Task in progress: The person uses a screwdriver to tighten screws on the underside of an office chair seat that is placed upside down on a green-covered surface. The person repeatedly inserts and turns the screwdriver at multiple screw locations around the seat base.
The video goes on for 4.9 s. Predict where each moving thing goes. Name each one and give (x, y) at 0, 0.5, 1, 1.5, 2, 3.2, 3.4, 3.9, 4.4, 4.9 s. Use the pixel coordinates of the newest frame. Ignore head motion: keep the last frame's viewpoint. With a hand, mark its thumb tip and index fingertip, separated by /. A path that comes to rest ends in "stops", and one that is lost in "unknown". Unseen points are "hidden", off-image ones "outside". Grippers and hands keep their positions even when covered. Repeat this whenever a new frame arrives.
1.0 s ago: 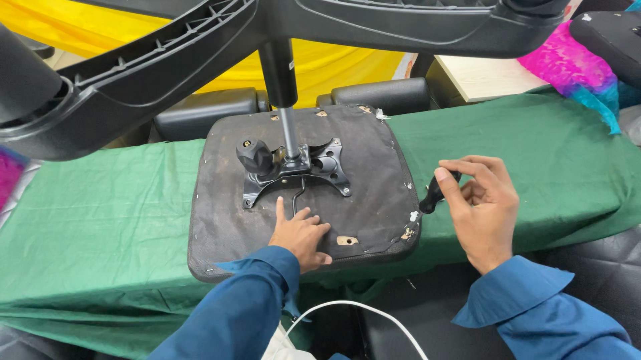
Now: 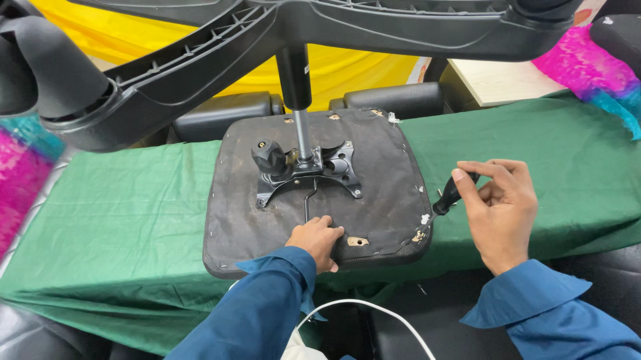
right hand: (458, 173)/(462, 162) (457, 172)/(460, 159) (464, 171)/(461, 158) (464, 168)/(456, 159) (471, 168)/(460, 157) (468, 167)/(466, 156) (466, 168)/(472, 151) (462, 166)/(464, 154) (459, 167)/(460, 157) (458, 171)/(459, 158)

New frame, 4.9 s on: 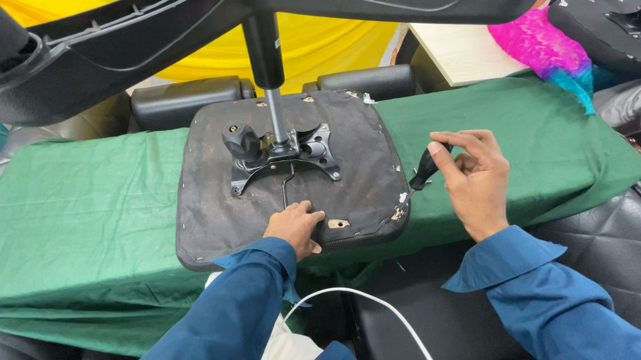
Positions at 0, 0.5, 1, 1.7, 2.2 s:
right hand: (434, 150)/(436, 137) (435, 147)/(433, 135) (430, 142)/(432, 129) (435, 138)/(432, 129) (426, 139)/(426, 132)

